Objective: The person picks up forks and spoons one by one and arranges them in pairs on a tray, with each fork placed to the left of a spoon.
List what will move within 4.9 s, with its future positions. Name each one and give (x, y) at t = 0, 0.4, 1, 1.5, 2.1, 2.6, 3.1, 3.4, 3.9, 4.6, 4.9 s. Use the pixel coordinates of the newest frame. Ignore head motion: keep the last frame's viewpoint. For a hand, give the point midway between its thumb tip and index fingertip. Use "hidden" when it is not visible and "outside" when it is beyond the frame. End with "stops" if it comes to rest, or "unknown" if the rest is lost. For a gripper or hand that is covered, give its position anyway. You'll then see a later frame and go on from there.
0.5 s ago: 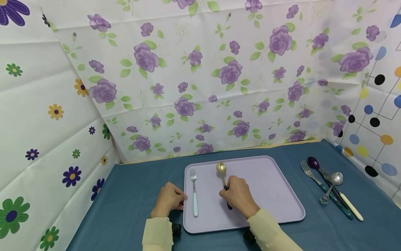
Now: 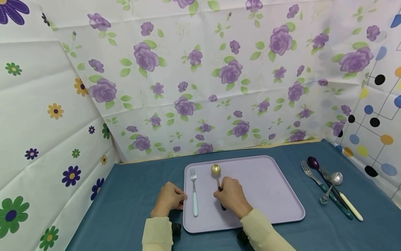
gold spoon with dark green handle: (219, 187) (215, 188) (208, 189) stops
right hand: (218, 191) (212, 193) (206, 194) (203, 195) (203, 195) (202, 195) (203, 194) (206, 192) (223, 189) (259, 183) (274, 184)

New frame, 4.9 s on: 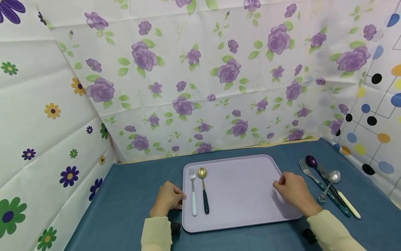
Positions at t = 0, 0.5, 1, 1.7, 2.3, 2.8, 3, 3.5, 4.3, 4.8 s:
fork with cream handle: (340, 194) (340, 194) (340, 194) (340, 194) (340, 193) (338, 191) (336, 188) (325, 185) (309, 182) (300, 180)
right hand: (272, 183) (290, 185) (309, 187) (332, 193) (337, 201) (336, 197) (334, 196) (321, 191) (305, 185) (296, 184)

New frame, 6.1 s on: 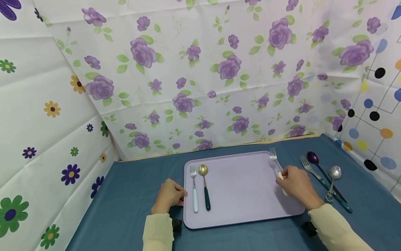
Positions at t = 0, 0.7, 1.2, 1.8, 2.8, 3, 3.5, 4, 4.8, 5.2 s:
fork with cream handle: (279, 174) (266, 173) (258, 175) (252, 175) (240, 178) (239, 179) (234, 180) (231, 182) stops
right hand: (276, 177) (263, 177) (256, 178) (250, 179) (239, 182) (237, 182) (232, 184) (230, 188) (227, 189) (226, 188)

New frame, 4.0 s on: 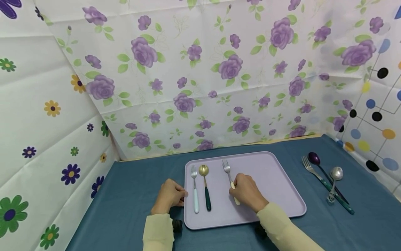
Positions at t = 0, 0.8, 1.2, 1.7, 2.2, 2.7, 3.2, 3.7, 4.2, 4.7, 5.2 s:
right hand: (231, 189) (228, 189) (227, 189) (226, 188) (226, 188) (235, 185) (255, 181) (274, 180) (288, 182) (299, 185) (317, 185)

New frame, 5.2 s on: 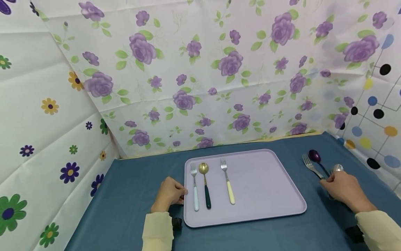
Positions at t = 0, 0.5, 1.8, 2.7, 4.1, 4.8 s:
small silver spoon: (336, 174) (339, 182) (339, 182) (328, 174) (304, 172) (291, 171)
right hand: (317, 183) (326, 188) (333, 188) (319, 185) (298, 182) (286, 180)

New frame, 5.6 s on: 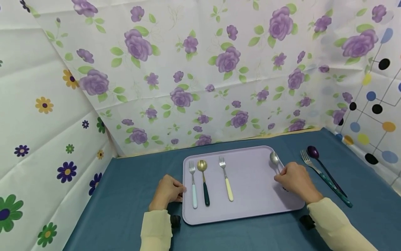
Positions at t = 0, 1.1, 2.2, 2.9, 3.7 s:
small silver spoon: (279, 172) (266, 172) (254, 172) (247, 173) (241, 175)
right hand: (275, 179) (262, 179) (252, 179) (246, 180) (241, 182)

